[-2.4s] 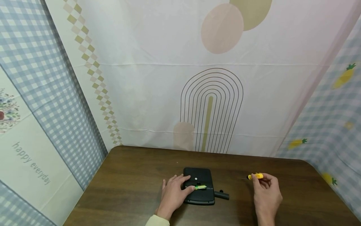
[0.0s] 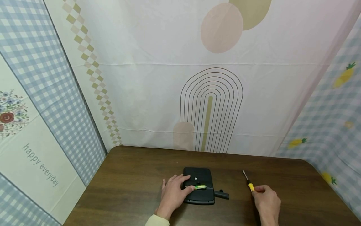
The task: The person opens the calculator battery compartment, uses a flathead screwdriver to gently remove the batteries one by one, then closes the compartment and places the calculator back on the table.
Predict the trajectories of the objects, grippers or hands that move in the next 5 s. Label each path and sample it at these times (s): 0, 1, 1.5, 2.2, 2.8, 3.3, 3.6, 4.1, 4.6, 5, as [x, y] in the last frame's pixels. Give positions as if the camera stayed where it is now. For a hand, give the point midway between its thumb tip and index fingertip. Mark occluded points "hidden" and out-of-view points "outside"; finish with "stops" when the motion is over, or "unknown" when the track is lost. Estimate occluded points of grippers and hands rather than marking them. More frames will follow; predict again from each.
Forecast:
right hand: [256, 190] [244, 181] [229, 177] [207, 179] [199, 187] [199, 188] [199, 188] stops

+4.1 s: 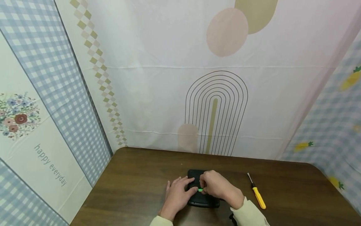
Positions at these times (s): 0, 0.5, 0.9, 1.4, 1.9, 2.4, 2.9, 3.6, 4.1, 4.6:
green battery: [201, 190] [201, 190] [202, 188] [210, 179] [218, 177] [223, 180] stops
right hand: [203, 190] [204, 190] [205, 188] [213, 180] [221, 178] [225, 180] [225, 181] [225, 180] [224, 183] [225, 194]

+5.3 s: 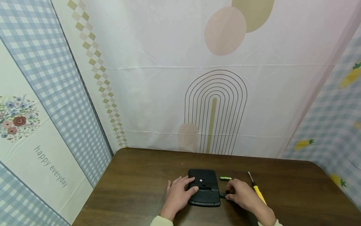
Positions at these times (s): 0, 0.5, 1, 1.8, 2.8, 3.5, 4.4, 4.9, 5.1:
black battery cover: [223, 196] [225, 194] [227, 190] [213, 185] [202, 188] stops
right hand: [227, 194] [228, 192] [229, 187] [219, 181] [204, 186] [204, 184] [204, 183] [208, 184] [212, 183]

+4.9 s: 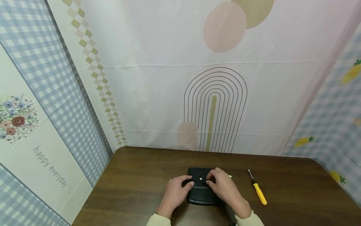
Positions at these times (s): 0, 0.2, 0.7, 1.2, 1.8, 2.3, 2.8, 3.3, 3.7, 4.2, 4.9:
black calculator: [202, 186] [202, 186] [204, 186] [204, 185] [205, 181] [204, 175] [202, 175] [202, 177] [201, 178] [201, 180] [201, 182]
left hand: [195, 179] [193, 178] [191, 181] [191, 182] [192, 177] [191, 173] [191, 170] [189, 168] [188, 169] [188, 174] [188, 177]
right hand: [208, 182] [213, 181] [215, 180] [215, 178] [219, 178] [219, 174] [218, 172] [218, 172] [218, 172] [217, 175] [216, 178]

